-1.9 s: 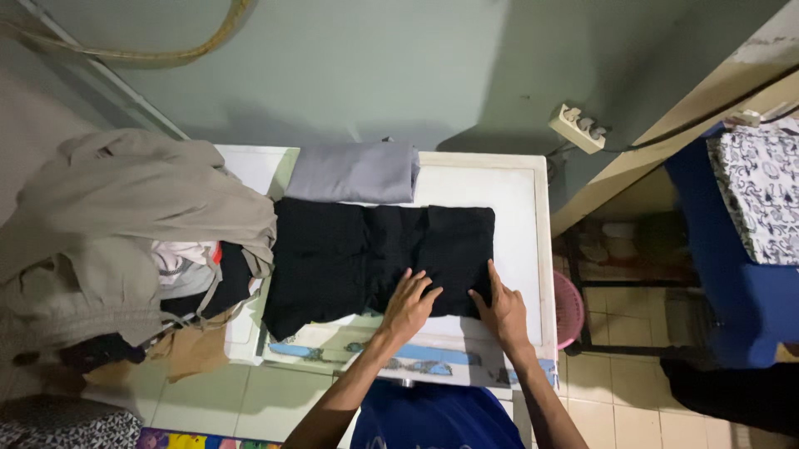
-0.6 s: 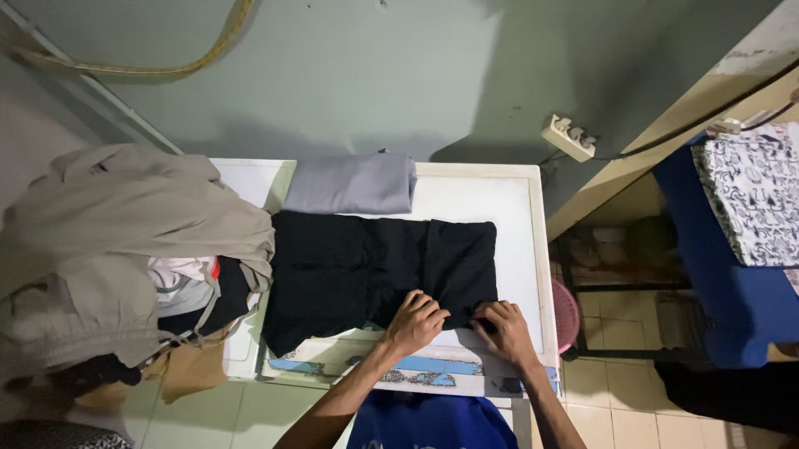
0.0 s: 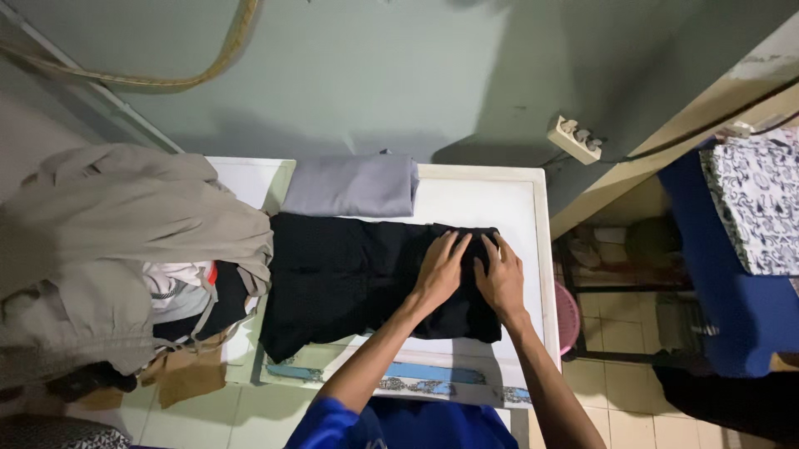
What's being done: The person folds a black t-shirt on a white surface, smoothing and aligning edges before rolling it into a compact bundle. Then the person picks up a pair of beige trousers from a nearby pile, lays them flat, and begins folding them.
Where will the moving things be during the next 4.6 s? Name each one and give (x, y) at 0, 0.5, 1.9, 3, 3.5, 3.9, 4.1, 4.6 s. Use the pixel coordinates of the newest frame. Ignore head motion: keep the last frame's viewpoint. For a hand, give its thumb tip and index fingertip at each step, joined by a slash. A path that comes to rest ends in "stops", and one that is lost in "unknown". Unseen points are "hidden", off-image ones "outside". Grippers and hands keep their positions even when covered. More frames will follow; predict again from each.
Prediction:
black t-shirt with cartoon print: (381, 276) (379, 276) (379, 276) (387, 277) (399, 281) (411, 286) (402, 288) (380, 285)
left hand: (457, 259)/(466, 234) (469, 261)/(451, 228) (451, 336)/(450, 300) (484, 323)/(510, 325) (510, 325)/(520, 325) (534, 334)/(531, 325) (503, 327)/(503, 322) (427, 324)/(431, 319)
right hand: (478, 261)/(486, 235) (470, 262)/(484, 234) (465, 311)/(468, 284) (490, 250)/(506, 247) (515, 250)/(524, 252) (526, 237)/(534, 238) (501, 231)/(510, 237) (429, 233)/(438, 231)

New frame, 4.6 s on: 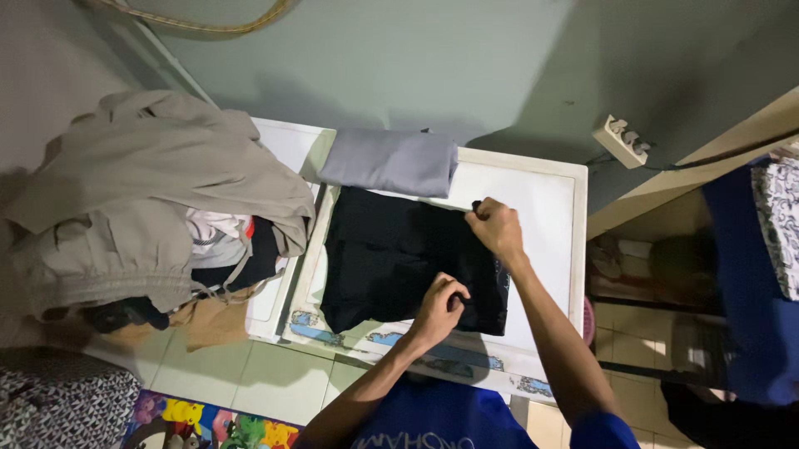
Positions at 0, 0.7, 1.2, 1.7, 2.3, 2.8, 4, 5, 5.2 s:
left hand: (458, 302)/(463, 297) (452, 300)/(458, 284) (460, 307)/(467, 276) (465, 293)/(471, 273) (484, 251)/(486, 226) (483, 251)/(484, 226) (468, 228)/(481, 219) (476, 320)/(482, 296) (466, 320)/(479, 301)
right hand: (470, 213)/(479, 213) (470, 271)/(472, 257) (469, 304)/(478, 273) (475, 292)/(479, 275) (486, 251)/(495, 228) (486, 256)/(507, 233) (508, 225)/(512, 225) (496, 304)/(502, 287) (487, 324)/(492, 297)

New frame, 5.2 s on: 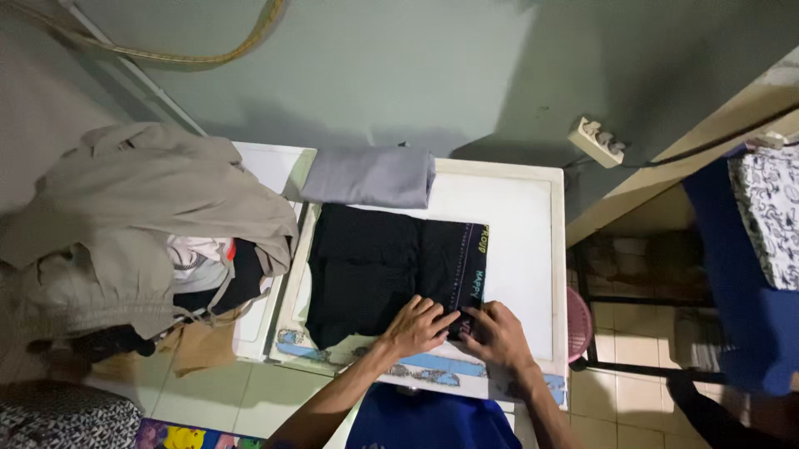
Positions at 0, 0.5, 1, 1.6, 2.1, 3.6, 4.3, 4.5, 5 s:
black t-shirt with cartoon print: (397, 273) (392, 278) (393, 279) (394, 275) (393, 276) (394, 279) (394, 279) (394, 278) (412, 278)
left hand: (446, 333)/(457, 312) (436, 343)/(451, 321) (444, 332)/(455, 313) (459, 325)/(457, 311) (446, 328)/(454, 312) (437, 333)/(445, 324) (474, 321)/(482, 320) (476, 322)/(477, 320) (497, 331)/(498, 329)
right hand: (465, 336)/(468, 308) (463, 340)/(464, 321) (472, 338)/(467, 313) (471, 326)/(482, 306) (474, 323)/(479, 314) (478, 338)/(484, 329) (475, 248)/(491, 233) (475, 247)/(486, 246) (500, 248)/(510, 244)

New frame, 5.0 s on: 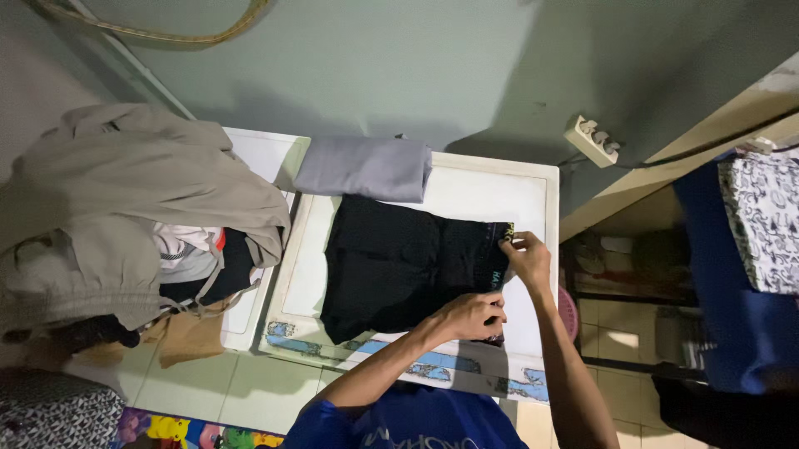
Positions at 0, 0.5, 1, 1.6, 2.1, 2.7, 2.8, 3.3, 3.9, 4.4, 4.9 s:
black t-shirt with cartoon print: (416, 269) (405, 271) (387, 269) (394, 266) (391, 265) (411, 272) (421, 271) (461, 263) stops
left hand: (499, 324)/(500, 321) (467, 318)/(474, 313) (400, 306)/(394, 293) (406, 293)/(392, 260) (412, 295)/(398, 267) (415, 313)/(417, 275) (420, 312)/(425, 272) (438, 275)/(440, 245) (429, 262)/(422, 248) (408, 232)/(422, 239) (423, 264)/(420, 250)
right hand: (503, 242)/(513, 238) (477, 223)/(494, 212) (416, 248)/(418, 236) (432, 255)/(439, 240) (419, 233)/(430, 213) (459, 262)/(474, 252) (474, 268)/(487, 263) (514, 282)/(528, 290) (462, 273)/(472, 252) (423, 271)/(427, 259) (429, 268)/(444, 257)

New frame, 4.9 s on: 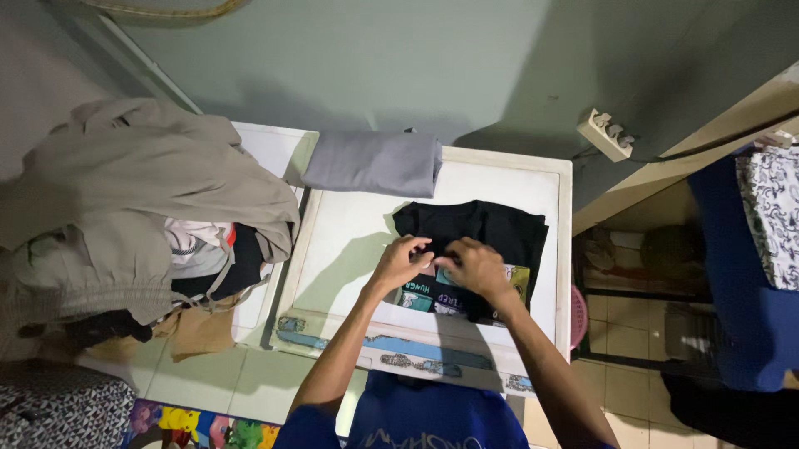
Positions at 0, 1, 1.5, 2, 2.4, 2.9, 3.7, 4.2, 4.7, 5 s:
black t-shirt with cartoon print: (469, 256) (472, 264) (477, 262) (471, 267) (471, 269) (476, 268) (482, 266) (488, 268) stops
left hand: (429, 258)/(427, 244) (424, 257)/(421, 254) (429, 257)/(424, 254) (424, 257)/(420, 252) (426, 256)/(424, 249) (432, 251)/(429, 246) (455, 225)/(461, 212) (468, 235)/(470, 218) stops
right hand: (436, 262)/(451, 251) (517, 277)/(518, 268) (519, 275)/(527, 272) (511, 280)/(522, 282) (512, 284)/(523, 284) (516, 283)/(526, 279) (502, 231)/(512, 212) (521, 230)/(528, 221) (498, 258)/(501, 249) (490, 276)/(495, 267)

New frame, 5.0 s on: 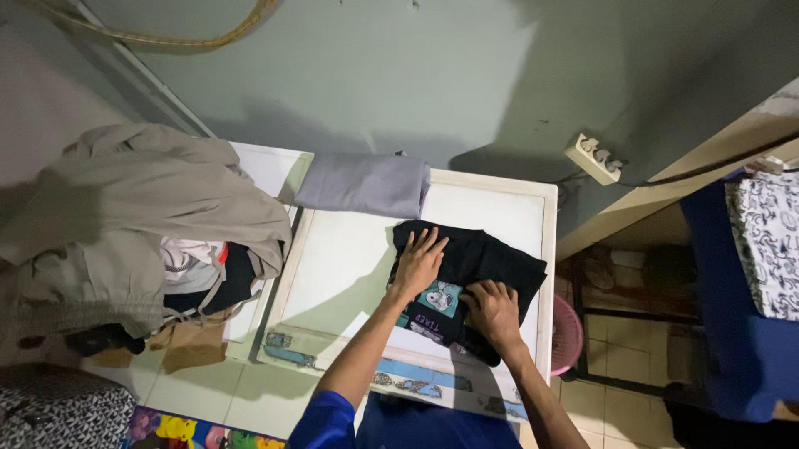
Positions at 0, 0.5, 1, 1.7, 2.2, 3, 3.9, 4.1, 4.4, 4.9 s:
left hand: (442, 254)/(445, 238) (431, 287)/(426, 277) (431, 291)/(424, 279) (430, 291)/(423, 277) (429, 291)/(423, 279) (453, 290)/(449, 265) (456, 291)/(466, 271) (457, 290)/(462, 268) (463, 293)/(463, 269) (465, 296)/(464, 268)
right hand: (464, 297)/(470, 288) (459, 293)/(465, 288) (458, 297)/(467, 291) (462, 298)/(467, 279) (458, 302)/(464, 289) (473, 275)/(476, 264) (475, 269)/(478, 256) (489, 247)/(494, 234) (481, 237)/(490, 235) (504, 245)/(514, 248)

